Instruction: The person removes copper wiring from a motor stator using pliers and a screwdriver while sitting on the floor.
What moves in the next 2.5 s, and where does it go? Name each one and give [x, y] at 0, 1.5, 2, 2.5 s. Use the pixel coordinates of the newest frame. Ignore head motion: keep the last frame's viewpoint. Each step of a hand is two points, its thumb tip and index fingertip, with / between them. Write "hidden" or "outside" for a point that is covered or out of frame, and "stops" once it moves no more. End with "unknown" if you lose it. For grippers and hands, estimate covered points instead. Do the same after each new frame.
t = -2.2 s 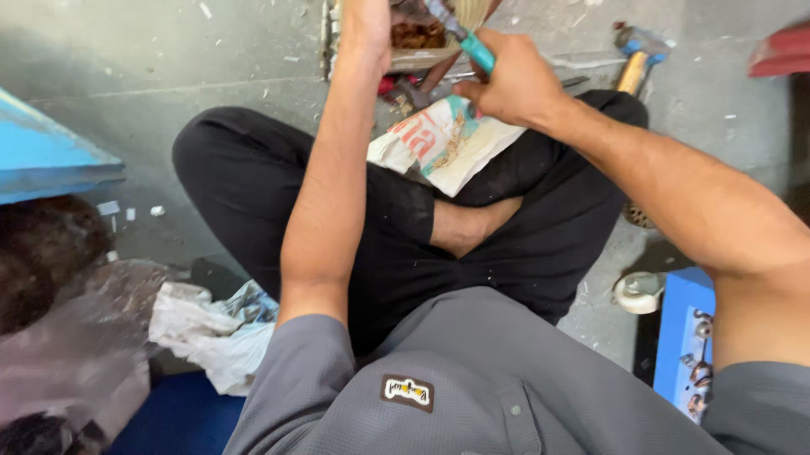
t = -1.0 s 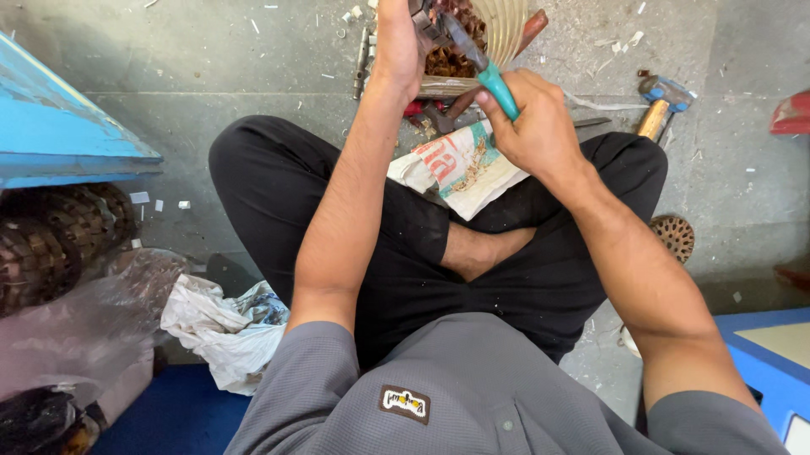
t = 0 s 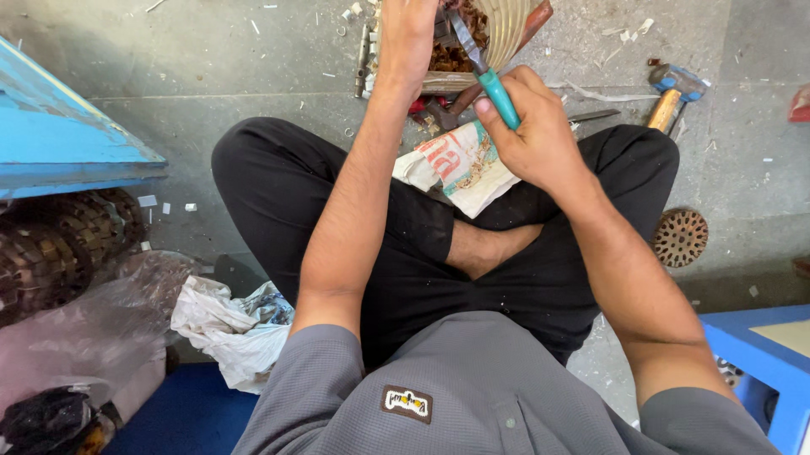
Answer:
teal-handled pliers: [489, 80] [470, 94] [475, 90] [451, 108]
round dark motor stator with copper windings: [444, 9] [426, 25] [428, 18] [415, 11]
left hand: outside/[437, 1] outside outside outside
right hand: [481, 103]/[487, 100] [464, 119]/[451, 127] [465, 113]/[471, 115] [448, 126]/[434, 148]

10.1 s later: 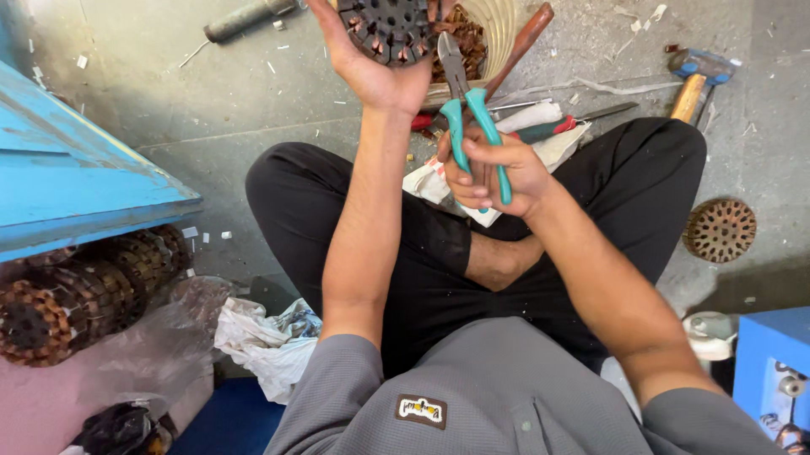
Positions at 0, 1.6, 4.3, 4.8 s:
teal-handled pliers: [466, 111] [456, 99] [489, 102] [478, 114]
right hand: [467, 143]/[446, 155] [446, 131]/[461, 134] [481, 132]/[484, 113] [476, 144]/[480, 118]

